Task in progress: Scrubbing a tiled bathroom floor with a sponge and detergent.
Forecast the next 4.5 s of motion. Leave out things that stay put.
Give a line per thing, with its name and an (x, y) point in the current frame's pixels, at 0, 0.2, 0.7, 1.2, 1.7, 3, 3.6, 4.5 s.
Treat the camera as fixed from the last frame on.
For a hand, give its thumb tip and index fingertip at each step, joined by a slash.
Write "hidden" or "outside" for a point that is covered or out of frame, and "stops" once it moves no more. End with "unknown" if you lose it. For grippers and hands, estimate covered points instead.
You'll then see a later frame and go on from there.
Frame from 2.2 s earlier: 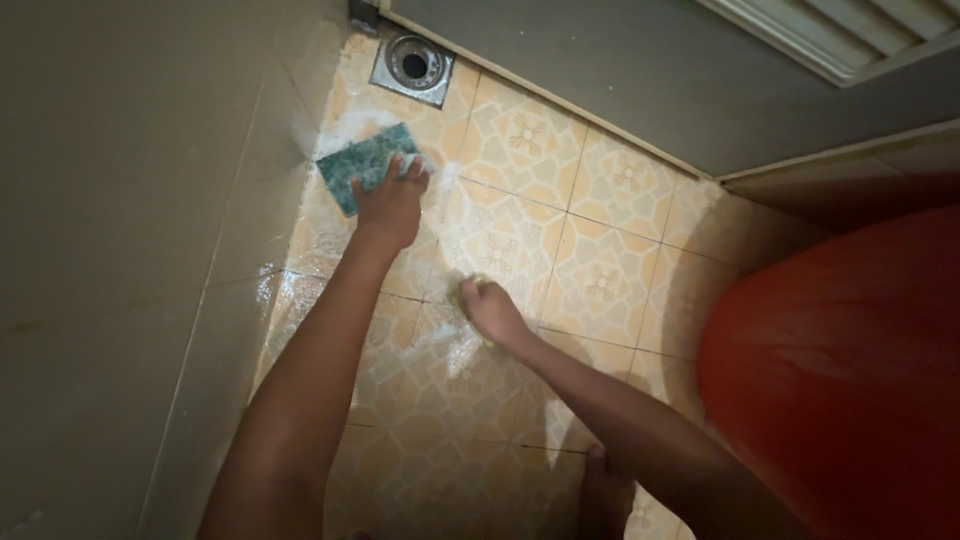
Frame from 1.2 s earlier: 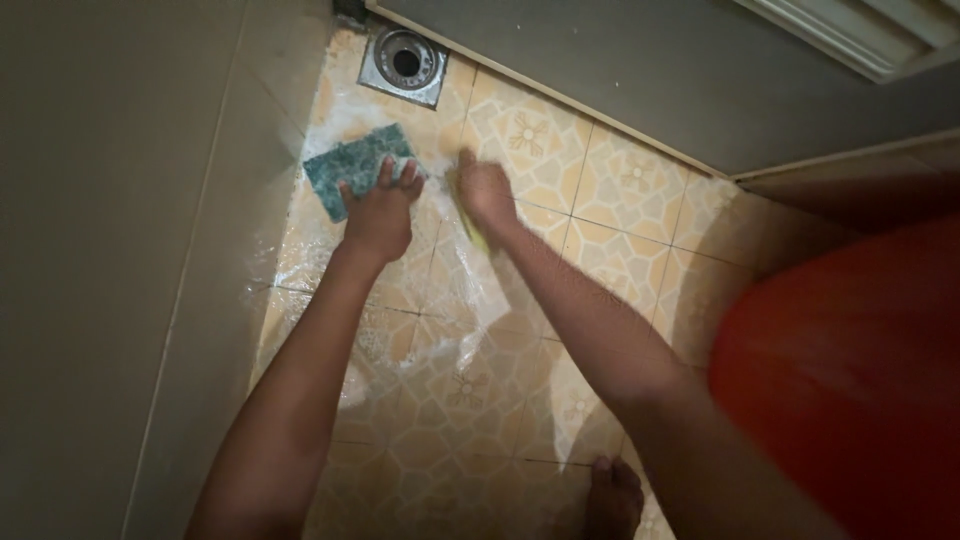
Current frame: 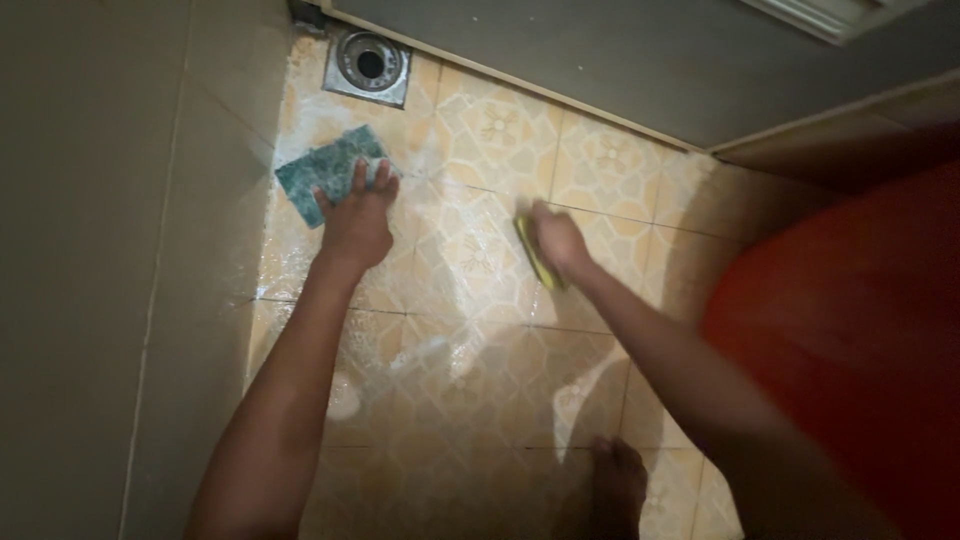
green scouring pad: (333, 175) (334, 179) (338, 171) (381, 220) (460, 245) (489, 256) (491, 251) (518, 188)
yellow hand scrub brush: (538, 251) (548, 288) (526, 175) (555, 352) (551, 286) (549, 313) (534, 357) (557, 356)
left hand: (371, 225)/(396, 181) (375, 231)/(395, 182) (380, 227)/(398, 177) (418, 278)/(437, 228) (483, 308)/(508, 265) (511, 303)/(527, 261) (502, 310)/(529, 274) (527, 256)/(554, 207)
right hand: (539, 200)/(533, 241) (552, 242)/(541, 274) (530, 117)/(519, 158) (561, 314)/(550, 347) (566, 241)/(549, 273) (572, 266)/(543, 297) (546, 319)/(529, 348) (554, 327)/(544, 350)

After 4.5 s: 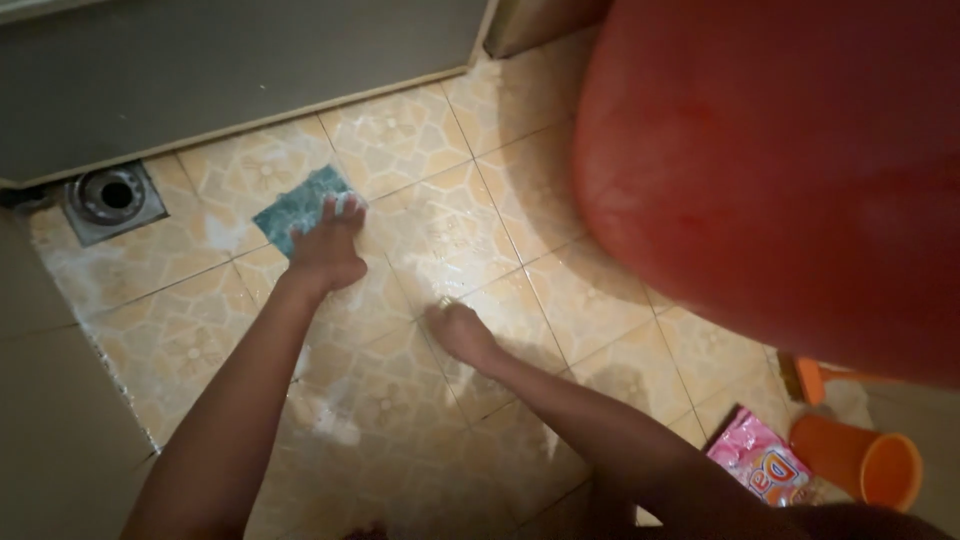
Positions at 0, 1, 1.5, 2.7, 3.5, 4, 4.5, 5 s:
green scouring pad: (309, 214) (309, 207) (312, 204) (330, 251) (391, 345) (397, 338) (385, 320) (342, 306)
yellow hand scrub brush: (453, 326) (442, 240) (491, 283) (503, 271) (506, 313) (517, 372) (484, 413) (429, 323)
left hand: (361, 264)/(361, 206) (353, 264)/(367, 212) (355, 263)/(368, 210) (360, 320)/(384, 269) (413, 419)/(436, 359) (418, 403)/(443, 350) (410, 381)/(432, 329) (376, 352)/(396, 300)
right hand: (429, 306)/(444, 325) (427, 208)/(443, 232) (483, 237)/(483, 277) (507, 230)/(507, 259) (502, 273)/(499, 302) (512, 345)/(515, 368) (468, 388)/(473, 412) (415, 293)/(428, 310)

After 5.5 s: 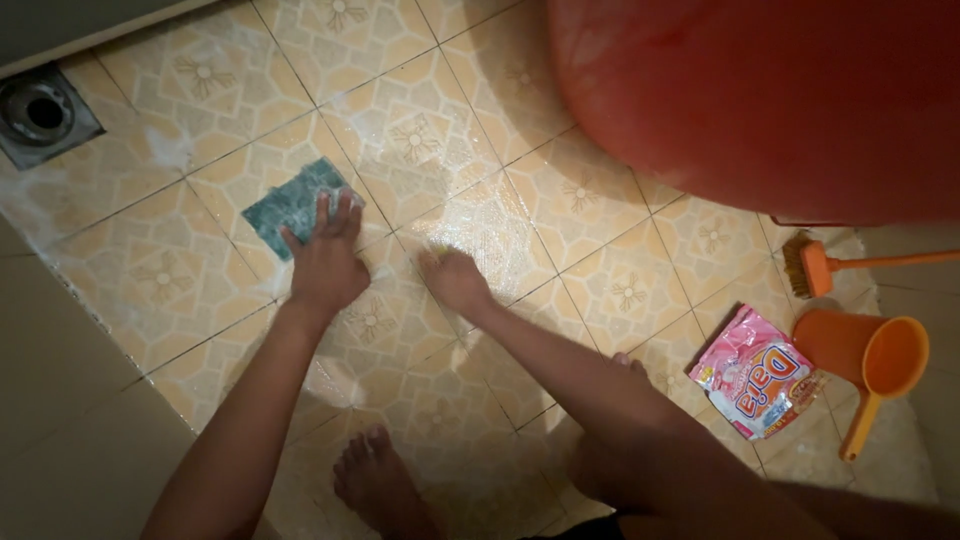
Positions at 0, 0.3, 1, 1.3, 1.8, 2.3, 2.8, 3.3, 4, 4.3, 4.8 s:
green scouring pad: (302, 210) (306, 213) (303, 211) (311, 208) (312, 206) (310, 199) (312, 193) (327, 194) (337, 193) (341, 188) (341, 185)
yellow hand scrub brush: (442, 274) (408, 221) (401, 237) (465, 340) (416, 275) (526, 243) (477, 317) (452, 330) (489, 321) (496, 307) (428, 303)
left hand: (351, 264)/(357, 204) (355, 264)/(360, 207) (360, 270)/(362, 207) (357, 269)/(368, 212) (348, 256)/(367, 209) (345, 254)/(366, 207) (347, 253)/(369, 205) (361, 260)/(386, 205) (368, 259)/(396, 203) (368, 248)/(398, 200) (364, 243)/(397, 199)
right hand: (420, 266)/(430, 262) (385, 195)/(406, 220) (380, 205)/(402, 230) (442, 323)/(455, 346) (392, 249)/(404, 273) (510, 234)/(515, 230) (431, 343)/(446, 341) (422, 364)/(442, 349) (445, 354)/(459, 345) (474, 326)/(474, 319) (379, 331)/(406, 319)

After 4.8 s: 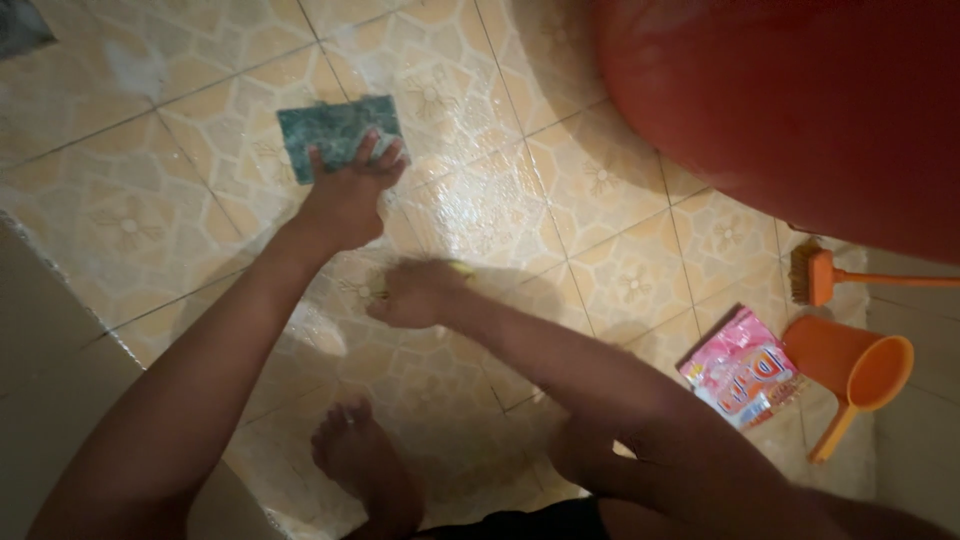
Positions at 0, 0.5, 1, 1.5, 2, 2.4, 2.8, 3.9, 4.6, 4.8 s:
green scouring pad: (341, 139) (335, 123) (336, 113) (345, 101) (370, 66) (381, 56) (385, 64) (507, 159) hidden hidden
yellow hand scrub brush: (429, 280) (522, 178) (485, 147) (410, 234) (504, 156) (437, 203) (515, 175) hidden hidden hidden
left hand: (362, 209)/(404, 162) (354, 199)/(397, 150) (349, 184)/(399, 138) (359, 166)/(406, 129) (384, 136)/(432, 94) (391, 122)/(440, 87) (401, 142)/(442, 96) (542, 180)/(556, 156) (563, 173)/(578, 170) (641, 172)/(639, 158)
right hand: (375, 309)/(403, 294) (488, 181)/(502, 186) (442, 144)/(457, 164) (344, 254)/(367, 243) (470, 154)/(483, 150) (391, 205)/(418, 199) (492, 166)/(508, 181) (575, 172)/(569, 190) (588, 157)/(582, 137) (661, 147)/(655, 128)

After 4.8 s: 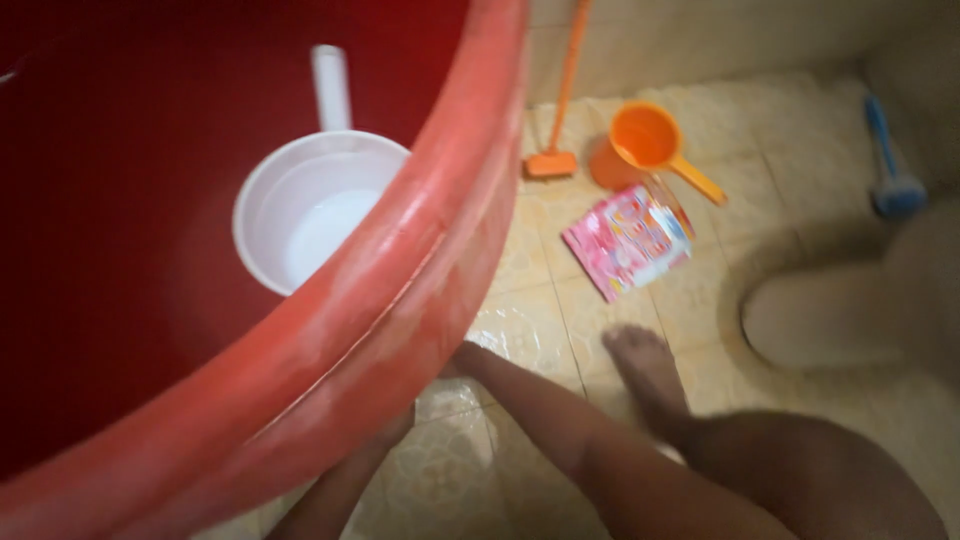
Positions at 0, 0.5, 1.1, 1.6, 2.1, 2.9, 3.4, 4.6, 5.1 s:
green scouring pad: hidden hidden (412, 345) (440, 373) (434, 347) (474, 370) (470, 366) (470, 334) (470, 337)
yellow hand scrub brush: hidden hidden (468, 395) (484, 400) (500, 404) (613, 456) (578, 477) (512, 443) (590, 406)
left hand: (406, 364)/(400, 350) (434, 372)/(432, 375) (417, 387)/(420, 363) (458, 421)/(477, 389) (458, 373)/(462, 344) (471, 406)/(499, 397) (470, 400)/(499, 394) (466, 378)/(498, 353) (462, 377)/(498, 354)
right hand: (391, 347)/(380, 336) (427, 361)/(440, 379) (421, 375)/(429, 393) (466, 387)/(473, 402) (468, 377)/(475, 389) (587, 448)/(596, 474) (549, 469)/(569, 494) (463, 445)/(487, 458) (566, 406)/(578, 419)

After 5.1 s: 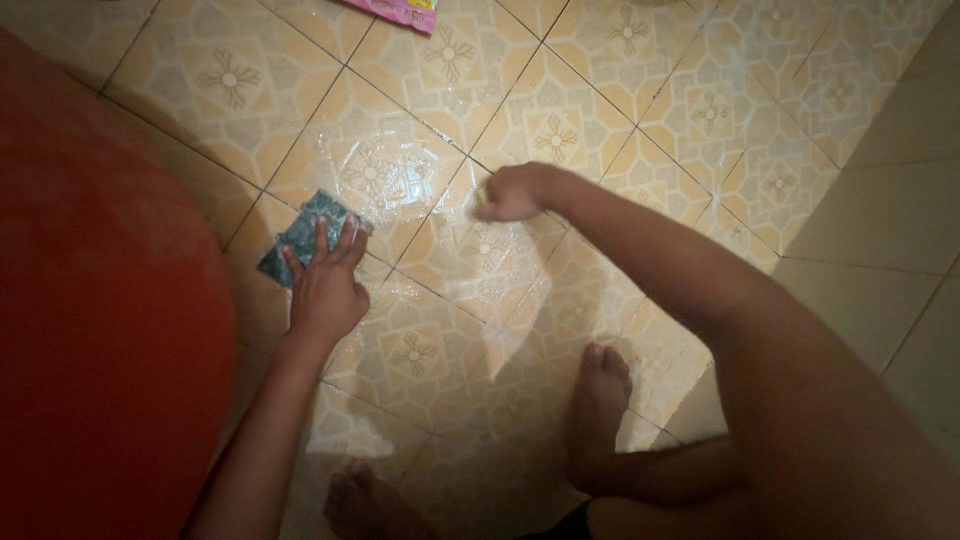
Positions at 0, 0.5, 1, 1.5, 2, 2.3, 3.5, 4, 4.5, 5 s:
green scouring pad: (314, 241) (314, 231) (314, 227) (350, 197) (371, 116) (371, 116) (373, 109) (372, 118) stops
yellow hand scrub brush: (499, 193) (444, 236) (430, 270) (483, 157) (418, 269) (468, 158) (432, 279) (461, 240) (465, 308) (421, 279)
left hand: (348, 286)/(363, 228) (341, 274)/(364, 220) (345, 274)/(368, 217) (373, 241)/(403, 194) (390, 149)/(431, 129) (395, 144)/(430, 126) (390, 145)/(429, 123) (382, 151)/(430, 124) (386, 150)/(430, 126) (404, 154)/(426, 123)
right hand: (475, 216)/(500, 215) (403, 273)/(433, 262) (398, 327)/(424, 306) (453, 186)/(489, 182) (370, 316)/(388, 303) (438, 192)/(465, 183) (380, 331)/(401, 315) (414, 285)/(440, 272) (440, 296)/(453, 316) (397, 260)/(419, 289)

